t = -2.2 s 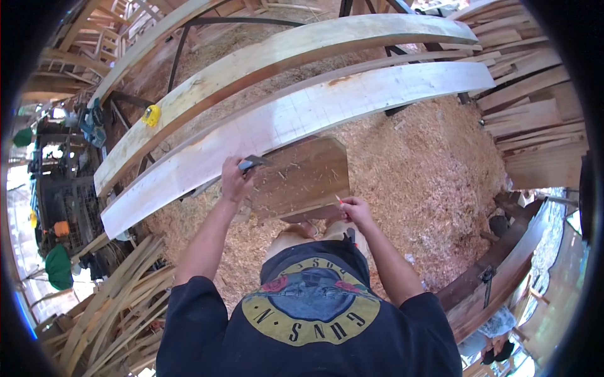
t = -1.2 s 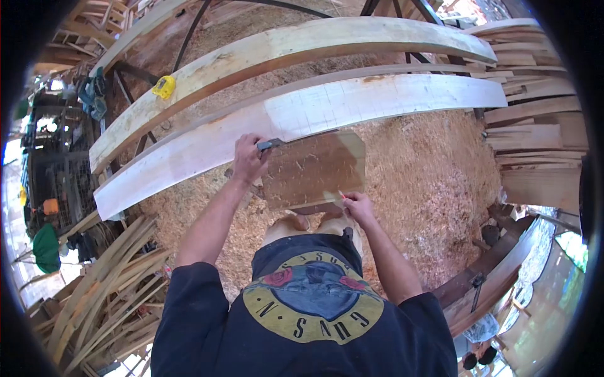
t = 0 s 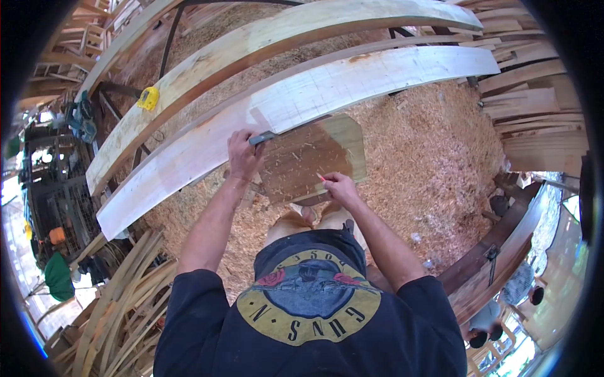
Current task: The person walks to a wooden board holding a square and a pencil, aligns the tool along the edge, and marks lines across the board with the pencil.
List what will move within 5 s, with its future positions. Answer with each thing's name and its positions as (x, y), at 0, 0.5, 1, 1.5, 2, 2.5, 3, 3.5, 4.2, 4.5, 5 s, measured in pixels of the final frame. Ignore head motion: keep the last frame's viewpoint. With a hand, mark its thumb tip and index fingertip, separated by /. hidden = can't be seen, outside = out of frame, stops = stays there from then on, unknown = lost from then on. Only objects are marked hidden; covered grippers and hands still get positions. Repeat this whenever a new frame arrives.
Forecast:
metal combination square: (262, 138) (262, 138) (262, 138) (262, 137) (263, 137) (263, 137) (263, 138) (264, 137) (247, 147) (253, 142) (254, 141)
red pencil: (323, 179) (300, 154) (296, 153) (294, 151) (290, 149) (286, 144) (290, 145) (294, 153) (331, 195) (326, 193) (325, 194)
left hand: (268, 142)/(265, 137) (266, 142)/(264, 137) (265, 141)/(263, 137) (265, 142)/(263, 137) (265, 141)/(264, 137) (267, 141)/(263, 136) (266, 141)/(263, 137) (266, 141)/(264, 137) (251, 152)/(247, 149) (256, 148)/(252, 146) (257, 147)/(254, 142)
right hand: (323, 183)/(323, 180) (291, 152)/(291, 151) (287, 149)/(288, 147) (285, 146)/(285, 147) (288, 151)/(286, 147) (284, 146)/(284, 142) (284, 147)/(284, 143) (283, 145)/(283, 144) (324, 186)/(322, 183) (319, 183)/(317, 180) (317, 186)/(316, 182)

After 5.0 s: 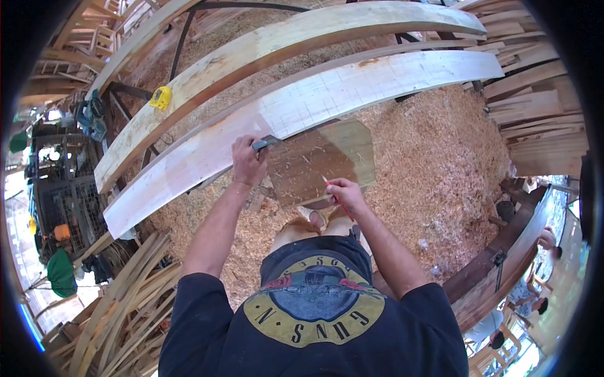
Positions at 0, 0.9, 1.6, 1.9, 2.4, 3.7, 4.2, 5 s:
metal combination square: (266, 141) (267, 143) (265, 144) (266, 144) (265, 144) (244, 176) (247, 150) (250, 151)
red pencil: (335, 196) (289, 150) (288, 149) (291, 147) (296, 158) (372, 189) (348, 200) (322, 199)
left hand: (269, 147)/(266, 143) (268, 147)/(266, 143) (268, 147)/(266, 141) (268, 148)/(267, 141) (269, 147)/(266, 142) (251, 179)/(247, 176) (248, 158)/(245, 154) (252, 156)/(248, 152)
right hand: (328, 188)/(326, 184) (287, 151)/(286, 149) (285, 150)/(284, 147) (287, 150)/(287, 147) (285, 150)/(286, 152) (369, 192)/(369, 189) (345, 203)/(346, 200) (321, 201)/(322, 199)

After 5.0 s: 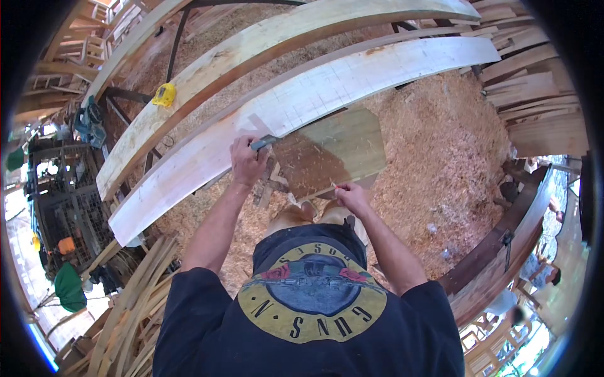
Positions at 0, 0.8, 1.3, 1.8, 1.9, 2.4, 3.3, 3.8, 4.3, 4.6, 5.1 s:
metal combination square: (264, 142) (263, 143) (263, 143) (265, 143) (265, 142) (264, 143) (263, 144) (263, 143) (261, 147) (258, 180) (276, 201)
red pencil: (337, 188) (295, 149) (291, 146) (291, 148) (289, 149) (285, 146) (287, 148) (287, 146) (319, 160) (343, 192) (344, 188)
left hand: (266, 147)/(262, 144) (267, 146)/(263, 141) (269, 145)/(264, 141) (269, 143)/(266, 140) (268, 143)/(266, 140) (268, 145)/(265, 141) (268, 145)/(266, 140) (268, 145)/(267, 141) (264, 151)/(262, 145) (263, 189)/(263, 182) (268, 209)/(272, 188)
right hand: (336, 190)/(336, 188) (292, 152)/(292, 151) (288, 148)/(288, 147) (289, 152)/(289, 151) (288, 153)/(288, 150) (283, 149)/(284, 147) (285, 150)/(286, 147) (287, 149)/(287, 148) (318, 162)/(317, 161) (341, 191)/(339, 191) (342, 190)/(340, 189)

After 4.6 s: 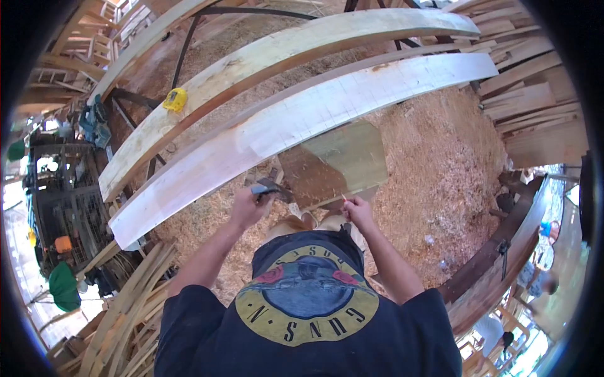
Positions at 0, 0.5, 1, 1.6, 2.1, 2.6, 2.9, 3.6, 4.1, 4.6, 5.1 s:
metal combination square: (267, 188) (289, 208) (265, 161) (273, 159) (274, 158) (275, 159) (275, 159) (275, 157) stops
red pencil: (346, 203) (347, 199) (344, 202) (344, 200) (343, 197) (340, 195) (339, 193) (345, 194) (352, 161) (284, 117) (278, 115)
left hand: (272, 198)/(272, 190) (280, 215)/(285, 195) (253, 174)/(258, 163) (264, 177)/(267, 165) (264, 175)/(268, 156) stops
right hand: (345, 201)/(342, 202) (345, 201)/(343, 200) (343, 204)/(341, 203) (344, 203)/(342, 201) (343, 200)/(341, 199) (342, 197)/(341, 196) (340, 195)/(339, 195) (341, 180)/(335, 170) (332, 154)/(325, 149) (270, 116)/(268, 111) (266, 116)/(264, 110)

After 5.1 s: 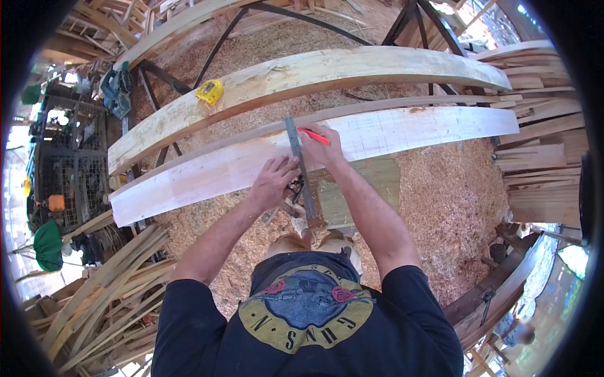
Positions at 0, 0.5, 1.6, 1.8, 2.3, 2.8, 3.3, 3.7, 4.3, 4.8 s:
red pencil: (315, 136) (318, 155) (332, 198) (345, 204) (352, 213) (352, 212) stops
left hand: (287, 193)/(298, 171) (287, 193)/(298, 171) (287, 191)/(298, 171) (288, 191)/(295, 174) (278, 195)/(280, 179) (285, 194)/(288, 178) (288, 193)/(291, 177) (288, 193)/(291, 176) (289, 193)/(291, 176) (289, 193)/(297, 173)
right hand: (303, 134)/(302, 127) (306, 153)/(305, 148) (320, 194)/(319, 189) (332, 201)/(332, 195) (339, 208)/(339, 204) (340, 208)/(340, 202) (342, 208)/(342, 204) (342, 208)/(341, 203) (341, 207)/(341, 203) (340, 202)/(340, 198)

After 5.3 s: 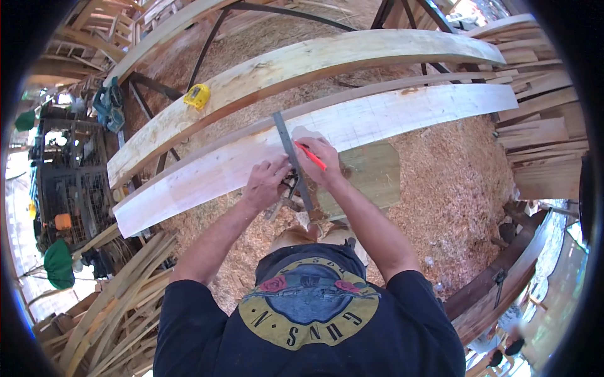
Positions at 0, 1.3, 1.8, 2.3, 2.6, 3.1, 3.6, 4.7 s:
red pencil: (311, 156) (300, 141) (317, 161) (310, 160) (312, 168) (308, 159) (352, 213) (377, 234)
right hand: (300, 150)/(301, 142) (290, 136)/(290, 130) (304, 155)/(304, 149) (299, 157)/(299, 150) (301, 162)/(301, 157) (298, 157)/(299, 152) (339, 209)/(341, 204) (366, 234)/(368, 230)

